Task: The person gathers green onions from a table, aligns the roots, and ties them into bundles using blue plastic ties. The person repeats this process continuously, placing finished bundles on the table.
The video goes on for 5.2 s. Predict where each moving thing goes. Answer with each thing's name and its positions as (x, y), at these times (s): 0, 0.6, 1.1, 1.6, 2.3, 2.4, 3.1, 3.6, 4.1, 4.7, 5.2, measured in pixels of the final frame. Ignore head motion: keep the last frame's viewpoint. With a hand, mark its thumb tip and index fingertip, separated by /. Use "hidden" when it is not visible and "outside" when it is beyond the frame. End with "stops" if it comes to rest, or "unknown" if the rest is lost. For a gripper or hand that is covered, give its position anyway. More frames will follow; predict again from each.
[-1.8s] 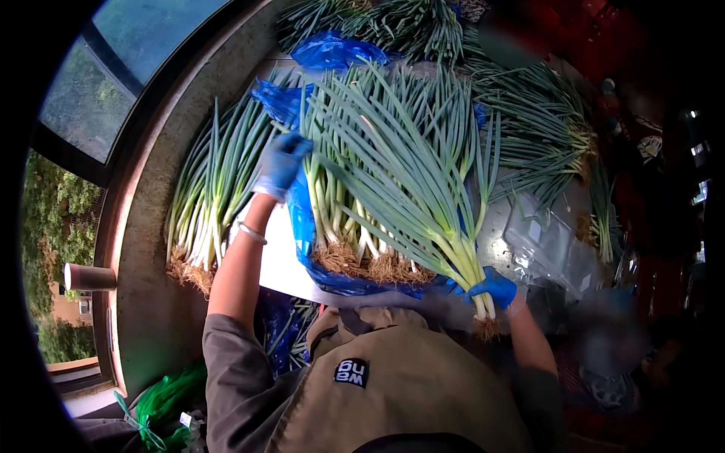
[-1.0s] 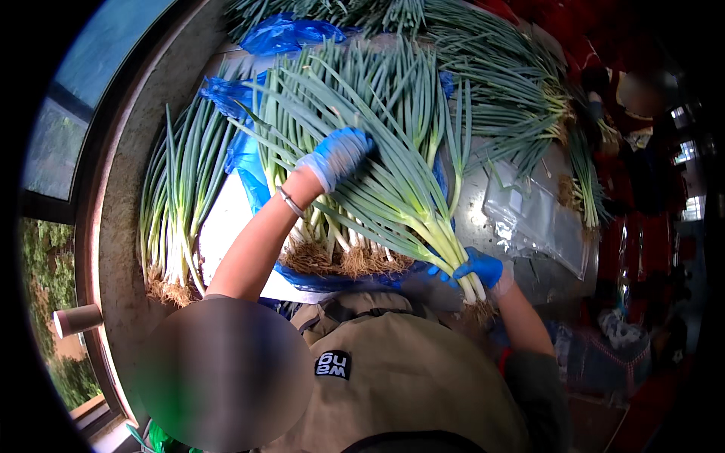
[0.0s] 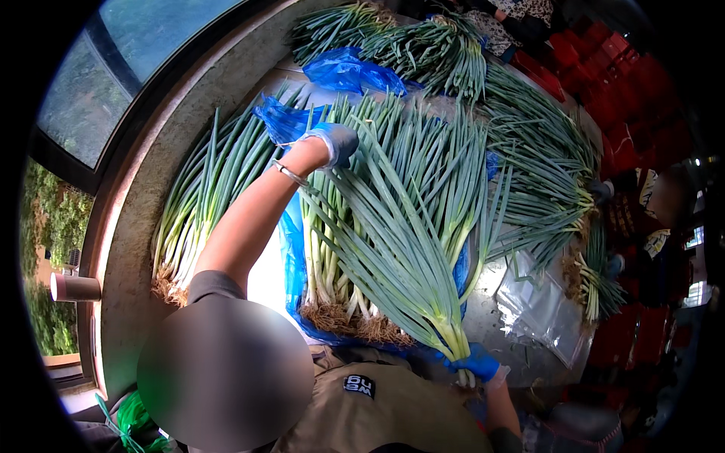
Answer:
bunch of green onions: (410, 258) (410, 262) (404, 250) (404, 259) (416, 271) (417, 270) (417, 260) (410, 265) (407, 264) (424, 249) (418, 234)
left hand: (347, 160)/(343, 154) (357, 167)/(355, 163) (339, 128)/(348, 127) (280, 104)/(286, 106) (357, 73)/(369, 73) (322, 52)/(333, 57) (298, 192)/(313, 179) (232, 148)/(243, 152) (275, 191)/(280, 192) (131, 261)/(137, 270) (197, 320)/(185, 307)
right hand: (455, 362)/(446, 353) (455, 362)/(448, 354) (458, 356)/(449, 349) (462, 360)/(455, 351) (462, 365)/(455, 355) (462, 365)/(456, 355) (472, 360)/(464, 351) (461, 359)/(451, 350) (461, 359)/(453, 350) (508, 300)/(510, 277) (499, 296)/(501, 273)

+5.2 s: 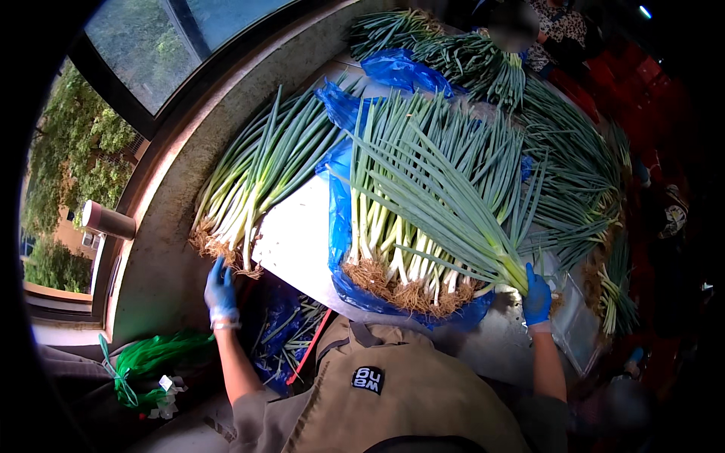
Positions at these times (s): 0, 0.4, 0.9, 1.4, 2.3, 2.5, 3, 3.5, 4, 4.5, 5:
bunch of green onions: (455, 215) (475, 227) (549, 197) (592, 181) hidden hidden hidden hidden hidden hidden hidden
bunch of green onions: hidden hidden hidden (503, 208) (499, 211) (511, 214) (565, 236) (529, 184) (442, 192) (441, 198) (444, 192)
left hand: (230, 273)/(220, 259) (390, 233)/(396, 222) (343, 206)/(353, 199) (399, 214)/(404, 208) (351, 259)/(363, 254) (342, 259)/(353, 255) (431, 291)/(440, 284) (487, 235)/(495, 227) (444, 211)/(450, 207) (448, 215)/(427, 194) (437, 209)/(444, 194)
right hand: (524, 287)/(528, 263) (532, 280)/(536, 266) (606, 236)/(609, 223) (516, 231)/(508, 231) (485, 244)/(489, 243) (496, 241)/(496, 238) (549, 292)/(544, 279) (515, 268)/(506, 248) (462, 240)/(452, 246) (458, 242)/(450, 255) (456, 243)/(450, 246)

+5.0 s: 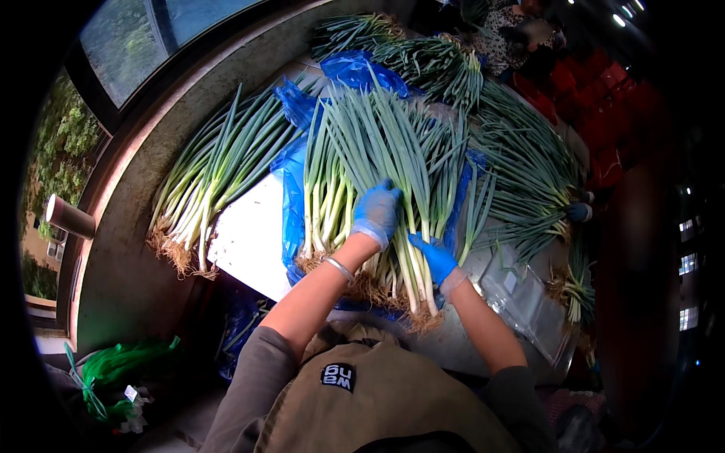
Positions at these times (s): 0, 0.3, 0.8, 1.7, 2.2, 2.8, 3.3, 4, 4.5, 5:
bunch of green onions: (397, 187) (406, 181) (415, 182) (390, 204) (372, 207) (367, 214) (382, 221) (448, 212) (471, 248) (465, 265)
left hand: (390, 203)/(397, 188) (396, 202)/(393, 196) (413, 187)/(410, 187) (392, 239)/(404, 247) (418, 228)/(419, 228) (417, 236)/(420, 231) (446, 287)/(449, 279) (289, 240)/(303, 245) (379, 127)/(425, 118) (380, 123)/(401, 107)
right hand: (410, 237)/(405, 241) (419, 232)/(411, 229) (422, 230)/(414, 226) (399, 256)/(397, 250) (426, 266)/(432, 238) (482, 278)/(476, 261) (457, 272)/(445, 261) (462, 316)/(442, 299) (477, 360)/(458, 344) (473, 375)/(457, 361)

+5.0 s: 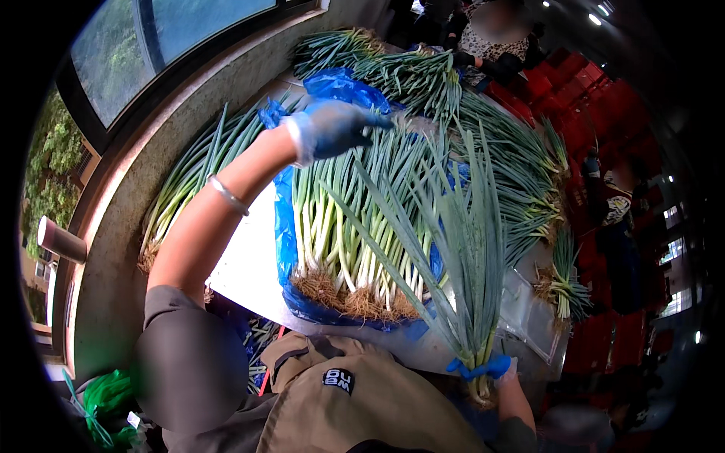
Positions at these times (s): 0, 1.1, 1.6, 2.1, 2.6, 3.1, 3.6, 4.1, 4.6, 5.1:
bunch of green onions: (455, 274) (454, 279) (457, 281) (451, 283) (449, 285) (446, 283) (440, 283) (425, 288) (425, 287) (456, 235)
left hand: (371, 143)/(391, 127) (368, 129)/(395, 125) (382, 110)/(387, 121) (393, 156)/(418, 147) (392, 205)/(399, 196) (389, 199)/(385, 196) (380, 109)/(391, 111) (348, 77)/(355, 88) (382, 112)/(387, 117) (369, 84)/(375, 96)
right hand: (471, 377)/(454, 366) (474, 380)/(457, 368) (477, 381)/(458, 370) (475, 381)/(458, 373) (471, 382)/(454, 370) (471, 381)/(455, 371) (472, 379)/(455, 368) (467, 379)/(449, 364) (464, 376)/(452, 357) (502, 318)/(504, 307)

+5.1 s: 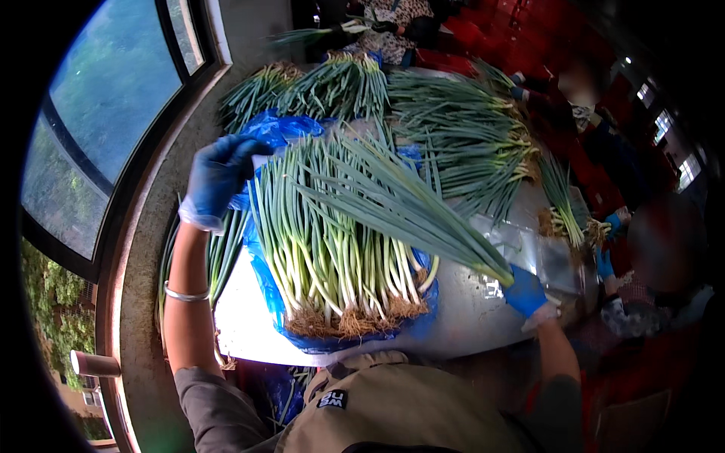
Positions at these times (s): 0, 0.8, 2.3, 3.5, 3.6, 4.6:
bunch of green onions: (421, 221) (356, 248) (318, 258) (337, 256) (337, 254) (399, 196)
left hand: (245, 143)/(256, 149) (364, 270)/(365, 261) (254, 271)/(251, 256) (233, 288)/(233, 280) (235, 288)/(236, 281) (206, 298)/(212, 315)
right hand: (502, 281)/(501, 269) (416, 268)/(410, 251) (404, 261)/(390, 247) (416, 261)/(402, 247) (415, 261)/(401, 247) (474, 195)/(471, 177)

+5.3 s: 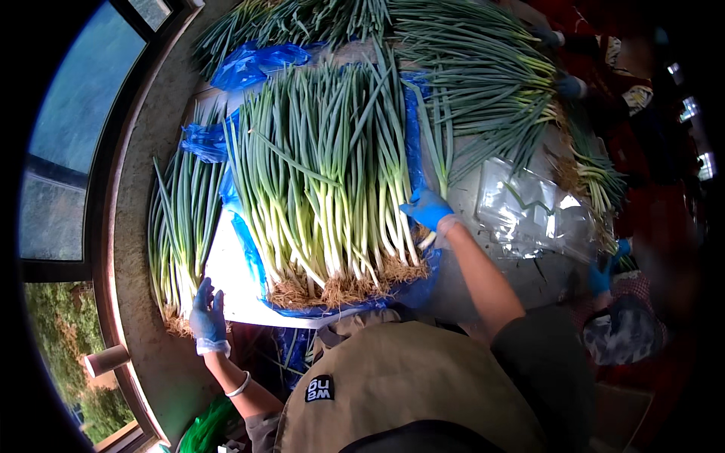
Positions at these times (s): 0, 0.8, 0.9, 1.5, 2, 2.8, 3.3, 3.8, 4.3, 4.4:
single green onion with curved stem: (443, 176) (446, 176) (444, 177) (416, 174) hidden hidden hidden hidden hidden hidden
bunch of green onions: (393, 170) (393, 170) (393, 170) (393, 170) (404, 172) (401, 167) (474, 177) (557, 181) (522, 120) (467, 122)
left hand: (218, 294)/(207, 280) (243, 294)/(238, 280) (248, 294)/(243, 280) (255, 293)/(250, 278) (246, 285)/(243, 270) (269, 268)/(268, 252) (275, 266)/(274, 250) (435, 215)/(435, 196) (391, 150)/(394, 134) (312, 149)/(295, 132)
right hand: (400, 209)/(412, 204) (414, 211)/(425, 209) (421, 210)/(432, 212) (399, 202)/(413, 191) (393, 206)/(424, 182) (393, 206)/(417, 181) (498, 227)/(496, 215) (584, 273)/(582, 251) (562, 263)/(556, 235) (535, 267)/(528, 239)

